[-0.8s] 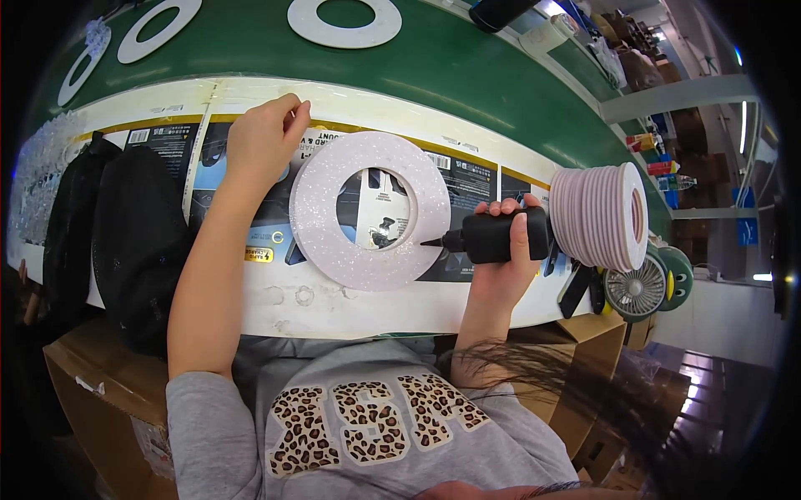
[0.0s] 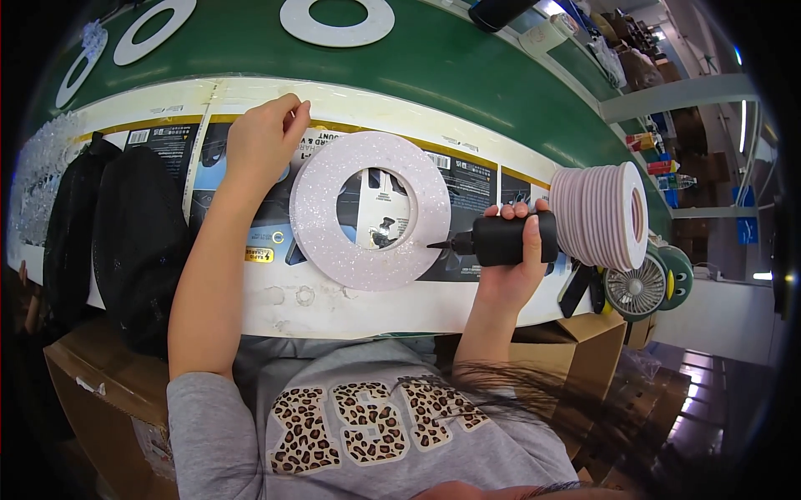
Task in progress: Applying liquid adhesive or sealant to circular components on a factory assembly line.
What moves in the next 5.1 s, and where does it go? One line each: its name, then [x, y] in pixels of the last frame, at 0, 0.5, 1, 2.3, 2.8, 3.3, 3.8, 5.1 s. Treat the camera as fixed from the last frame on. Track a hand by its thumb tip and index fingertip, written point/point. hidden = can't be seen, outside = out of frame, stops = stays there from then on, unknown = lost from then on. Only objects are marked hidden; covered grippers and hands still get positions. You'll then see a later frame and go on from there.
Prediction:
black glue bottle with nozzle: [506, 239] [503, 254] [500, 253] [470, 271] [471, 268] [489, 254] [512, 189] [517, 125]
right hand: [532, 223]/[538, 201] [522, 238]/[528, 213] [519, 239]/[525, 213] [480, 260]/[487, 226] [486, 257]/[490, 221] [533, 239]/[520, 207] [558, 187]/[521, 155] [540, 143]/[512, 117]

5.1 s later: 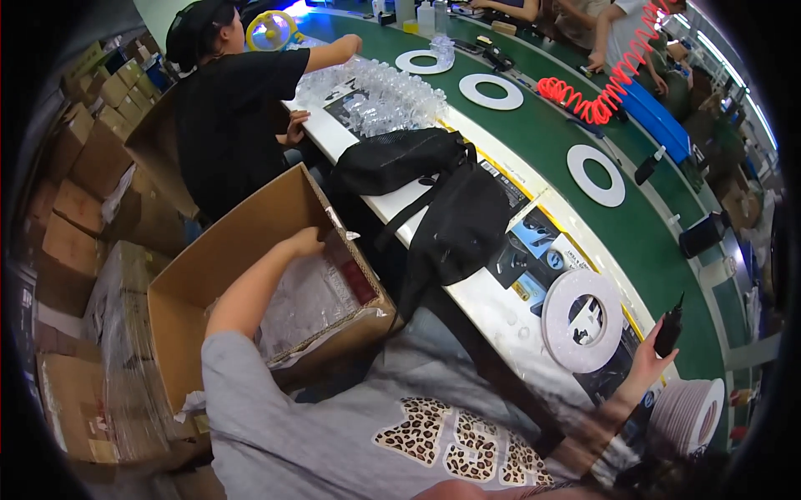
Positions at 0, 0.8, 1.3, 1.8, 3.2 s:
small whitish wiping scrap: hidden hidden hidden [242, 136] [577, 338]
left hand: [326, 242]/[326, 232] [328, 235]/[329, 228] [324, 227]/[324, 221] [245, 138]/[246, 132] [578, 329]/[582, 336]

